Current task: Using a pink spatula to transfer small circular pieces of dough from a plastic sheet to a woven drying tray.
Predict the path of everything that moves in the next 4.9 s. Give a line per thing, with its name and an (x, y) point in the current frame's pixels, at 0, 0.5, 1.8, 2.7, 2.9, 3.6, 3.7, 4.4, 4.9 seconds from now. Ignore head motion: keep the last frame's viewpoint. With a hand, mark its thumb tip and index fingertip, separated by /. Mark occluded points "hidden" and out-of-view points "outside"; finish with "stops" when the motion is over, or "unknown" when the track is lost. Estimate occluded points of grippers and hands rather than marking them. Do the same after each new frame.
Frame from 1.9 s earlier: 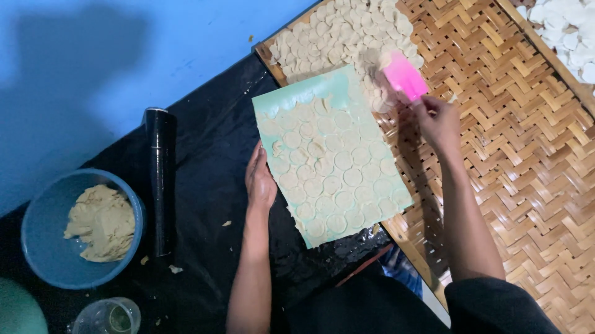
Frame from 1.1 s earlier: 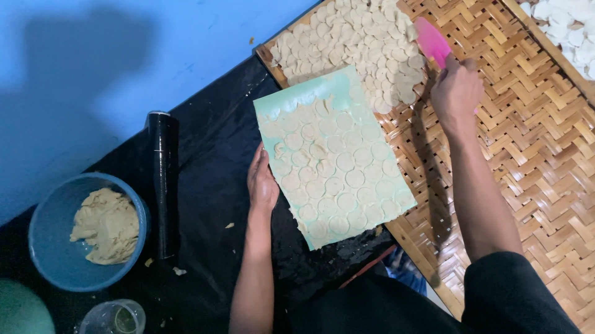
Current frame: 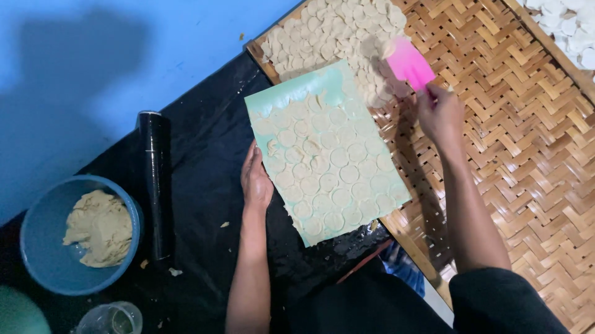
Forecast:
pink spatula: (418, 74) (435, 46) (430, 47) (317, 138) (312, 138) (311, 136) (309, 135) (307, 134) (331, 109)
small dough circle: (387, 48) (404, 27) (404, 28) hidden hidden hidden hidden hidden hidden
right hand: (421, 92)/(428, 85) (439, 62)/(441, 57) (436, 71)/(443, 44) (329, 158)/(326, 146) (324, 157)/(323, 145) (322, 152)/(322, 142) (321, 152)/(319, 140) (318, 152)/(319, 140) (337, 129)/(340, 121)

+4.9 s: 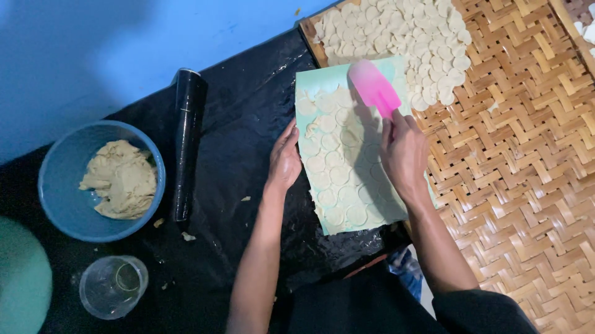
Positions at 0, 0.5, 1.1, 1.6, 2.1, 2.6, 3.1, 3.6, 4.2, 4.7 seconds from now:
pink spatula: (384, 99) (352, 124) (348, 126) (356, 137) (362, 128) (383, 128) (499, 69) (501, 67) (434, 97) (377, 121)
small dough circle: (308, 107) (308, 107) (310, 110) (316, 128) (325, 111) (348, 107) (475, 38) (474, 41) hidden hidden
left hand: (296, 129)/(305, 113) (298, 129)/(305, 113) (299, 128)/(306, 113) (301, 129)/(298, 106) (306, 132)/(311, 128) (314, 128)/(308, 124) (302, 127)/(304, 125) (305, 127)/(302, 128) (289, 119)/(305, 114) (288, 125)/(290, 114)
right hand: (387, 120)/(390, 113) (362, 141)/(362, 132) (364, 144)/(361, 138) (374, 152)/(364, 150) (375, 145)/(370, 155) (398, 146)/(390, 145) (495, 85)/(500, 86) (502, 83)/(505, 74) (441, 125)/(439, 116) (382, 144)/(385, 133)

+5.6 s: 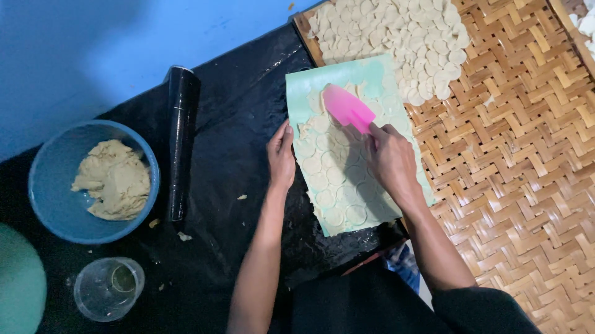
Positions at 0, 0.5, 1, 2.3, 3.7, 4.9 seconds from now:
pink spatula: (360, 115) (368, 110) (370, 122) (369, 119) (502, 75) (448, 131)
small dough circle: (317, 103) (317, 103) (317, 103) (317, 103) (476, 45) hidden
left hand: (290, 128)/(296, 116) (290, 128)/(297, 118) (291, 128)/(297, 117) (293, 129)/(299, 118) (290, 129)/(299, 119) (297, 164)/(304, 153)
right hand: (368, 138)/(367, 129) (376, 131)/(379, 121) (377, 141)/(378, 135) (376, 140)/(379, 134) (497, 90)/(505, 89) (446, 161)/(451, 153)

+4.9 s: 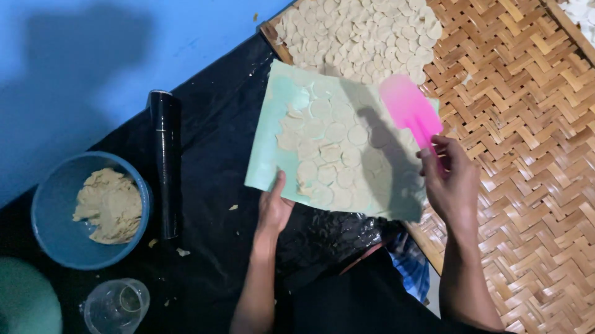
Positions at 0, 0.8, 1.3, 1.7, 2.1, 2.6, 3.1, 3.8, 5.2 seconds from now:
pink spatula: (421, 120) (346, 115) (345, 113) (338, 113) (375, 98) (472, 68) (508, 49) (397, 134) (363, 167)
green plastic sheet with cut dough: (342, 145) (353, 150) (353, 150) (352, 150) (350, 151) (351, 153) (348, 160) (330, 181) (331, 200)
small dough circle: hidden (303, 95) (303, 95) (303, 92) (341, 72) (445, 36) hidden hidden hidden
left hand: (278, 172)/(286, 159) (300, 190)/(300, 181) (301, 191)/(302, 184) (300, 190)/(301, 182) (300, 189)/(301, 181) (300, 191)/(300, 183) (294, 197)/(296, 191) (301, 231)/(298, 215) (319, 266)/(315, 254)
right hand: (422, 150)/(428, 141) (353, 134)/(360, 129) (351, 133)/(358, 129) (348, 133)/(349, 129) (387, 123)/(381, 123) (471, 86)/(477, 87) (508, 84)/(518, 71) (407, 164)/(414, 150) (374, 188)/(381, 176)

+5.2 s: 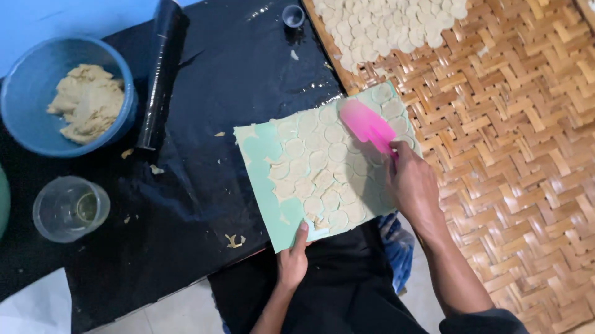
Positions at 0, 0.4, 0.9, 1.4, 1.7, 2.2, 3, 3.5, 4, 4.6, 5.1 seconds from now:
pink spatula: (377, 132) (374, 120) (369, 122) (368, 124) (384, 117) (396, 77) (414, 118) (400, 120) (395, 121) (411, 88) (410, 82)
green plastic sheet with cut dough: (331, 165) (333, 161) (328, 162) (332, 161) (330, 169) (347, 168) (333, 161) (334, 166) (338, 166) (338, 157) (338, 150)
small dough circle: (328, 115) (328, 115) (329, 107) (330, 106) (345, 91) (360, 56) (365, 51) stops
small dough circle: hidden hidden hidden hidden hidden hidden (364, 96) (364, 98) (360, 100) (376, 67) (374, 64)
left hand: (305, 229)/(303, 218) (311, 226)/(311, 219) (308, 222)/(310, 216) (310, 223)/(307, 213) (306, 227)/(312, 221) (311, 224)/(310, 216) (308, 222)/(309, 213) (309, 226)/(310, 218) (307, 226)/(304, 215) (286, 201)/(285, 185) (260, 177)/(272, 162)
right hand: (385, 156)/(394, 146) (381, 144)/(389, 135) (377, 141)/(381, 137) (376, 143)/(377, 141) (395, 140)/(391, 141) (404, 95)/(410, 92) (418, 143)/(427, 136) (406, 141)/(412, 136) (406, 140)/(407, 137) (420, 107)/(427, 104) (419, 100)/(422, 100)

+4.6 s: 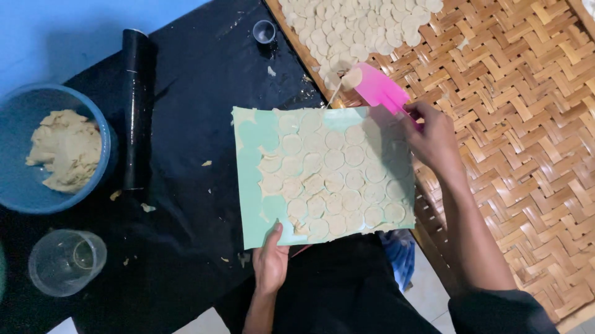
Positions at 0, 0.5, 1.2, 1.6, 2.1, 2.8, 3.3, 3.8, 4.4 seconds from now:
pink spatula: (390, 96) (388, 89) (387, 89) (390, 109) (393, 94) (401, 90) (388, 120) (384, 122) (377, 120)
green plastic sheet with cut dough: (325, 173) (324, 167) (324, 166) (319, 162) (319, 157) (315, 155) stops
small dough circle: (351, 78) (349, 76) (348, 78) (347, 95) (350, 79) (345, 81) stops
left hand: (277, 226)/(276, 208) (247, 206)/(259, 186) (246, 208)/(256, 188) (237, 193)/(253, 170) (227, 179)/(247, 157) (219, 172)/(241, 150) (215, 167)/(235, 148) stops
right hand: (402, 115)/(408, 109) (399, 107)/(403, 105) (402, 110)/(401, 98) (401, 134)/(406, 120) (403, 116)/(408, 105) (409, 121)/(411, 103) (395, 145)/(398, 131) (390, 144)/(392, 139) (386, 140)/(387, 133)

